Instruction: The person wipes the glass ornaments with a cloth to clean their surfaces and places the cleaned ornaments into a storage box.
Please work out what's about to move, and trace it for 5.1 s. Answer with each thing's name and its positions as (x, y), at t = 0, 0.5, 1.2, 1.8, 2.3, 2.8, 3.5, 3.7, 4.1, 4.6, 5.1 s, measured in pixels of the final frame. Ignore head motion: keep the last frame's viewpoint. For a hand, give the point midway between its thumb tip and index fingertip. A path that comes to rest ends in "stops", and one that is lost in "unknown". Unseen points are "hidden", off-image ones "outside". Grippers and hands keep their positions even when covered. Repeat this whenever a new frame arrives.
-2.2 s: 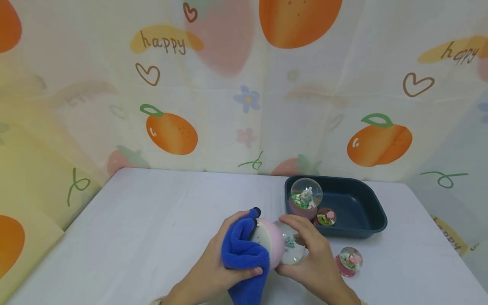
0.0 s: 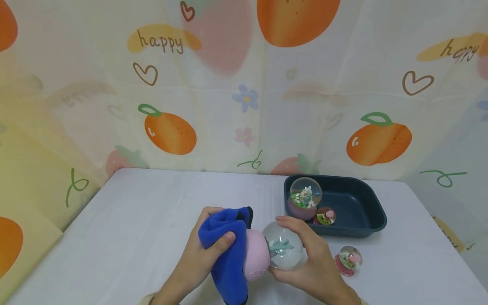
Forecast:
blue cleaning cloth: (229, 250) (233, 253) (226, 252) (243, 259) (230, 259) (228, 262) (228, 263) (225, 261) stops
large snow globe with pale pink base: (273, 249) (276, 247) (274, 247) (275, 251) (272, 258) (269, 266) (269, 268) (267, 270) (266, 273) (271, 268) (274, 265)
left hand: (230, 221) (246, 239) (236, 226) (252, 238) (243, 237) (244, 239) (242, 241) (240, 238) (238, 241) (233, 244) (231, 238)
right hand: (268, 243) (270, 242) (271, 242) (268, 250) (265, 257) (263, 261) (265, 263) (264, 266) (266, 272) (272, 266) (269, 259)

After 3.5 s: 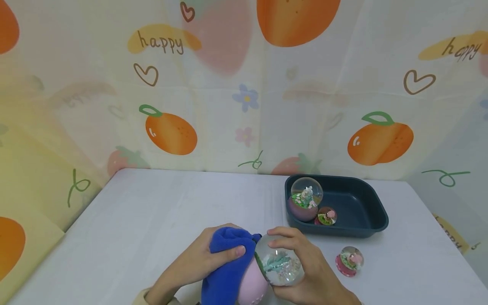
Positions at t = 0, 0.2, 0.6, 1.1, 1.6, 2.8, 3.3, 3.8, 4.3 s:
blue cleaning cloth: (228, 263) (225, 261) (224, 261) (223, 262) (222, 258) (237, 252) (240, 252) (245, 250) (245, 247)
large snow globe with pale pink base: (270, 269) (268, 270) (266, 273) (271, 269) (274, 265) (281, 237) (279, 235) (279, 237) (282, 231)
left hand: (243, 241) (240, 238) (239, 241) (233, 244) (231, 238) (237, 224) (241, 226) (245, 230) (246, 229)
right hand: (265, 264) (264, 266) (267, 272) (272, 266) (269, 259) (273, 237) (271, 239) (269, 242) (276, 231)

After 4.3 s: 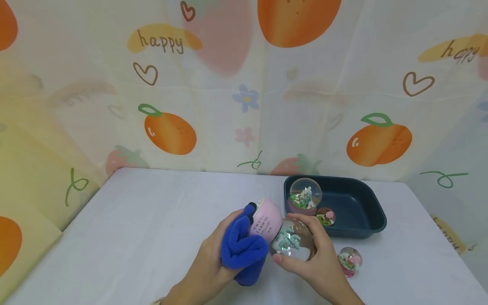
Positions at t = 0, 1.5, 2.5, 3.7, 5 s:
blue cleaning cloth: (245, 247) (232, 245) (238, 249) (240, 251) (243, 253)
large snow globe with pale pink base: (281, 232) (301, 220) (357, 194) (337, 197) (334, 194)
left hand: (245, 230) (234, 228) (240, 234) (244, 236) (247, 238)
right hand: (276, 232) (307, 212) (359, 190) (339, 198) (339, 233)

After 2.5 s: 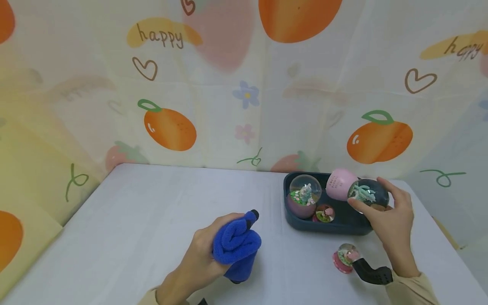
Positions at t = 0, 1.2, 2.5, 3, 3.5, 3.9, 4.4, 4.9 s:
blue cleaning cloth: (237, 246) (239, 247) (242, 249) (244, 250) (244, 250) (246, 252) (248, 255) (255, 267)
large snow globe with pale pink base: (357, 191) (337, 194) (333, 191) stops
small snow globe with bright pink base: (345, 258) (345, 258) (345, 258) (342, 255) (330, 254) (307, 254) (285, 254) (279, 263)
left hand: (240, 230) (243, 233) (247, 235) (248, 236) (249, 236) (251, 239) (253, 241) (265, 259)
right hand: (358, 188) (338, 195) (338, 230) (330, 251) (322, 249) (297, 249) (277, 250) (275, 262)

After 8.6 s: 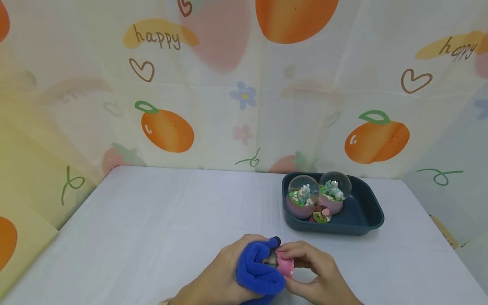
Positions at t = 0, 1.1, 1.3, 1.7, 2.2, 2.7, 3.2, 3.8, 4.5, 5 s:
blue cleaning cloth: (259, 271) (260, 272) (256, 272) (253, 270) (255, 272) (250, 268) (258, 273) (255, 275) stops
small snow globe with bright pink base: (279, 262) (277, 266) (278, 268) (280, 265) (280, 266) (280, 264) (280, 262) (284, 268) (284, 273) (283, 276)

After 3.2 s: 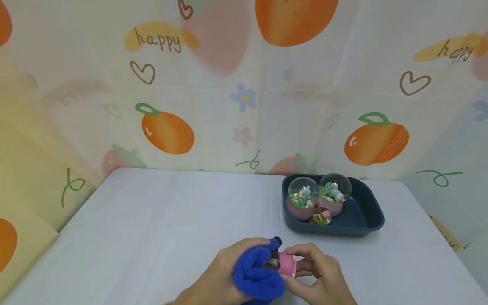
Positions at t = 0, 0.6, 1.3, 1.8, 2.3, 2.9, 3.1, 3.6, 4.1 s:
small snow globe with bright pink base: (281, 263) (285, 269) (284, 275) (283, 278) (284, 268) (284, 260) (284, 258) (284, 257) (292, 259)
left hand: (267, 264) (264, 265) (268, 274) (266, 274) (268, 268) (263, 257) stops

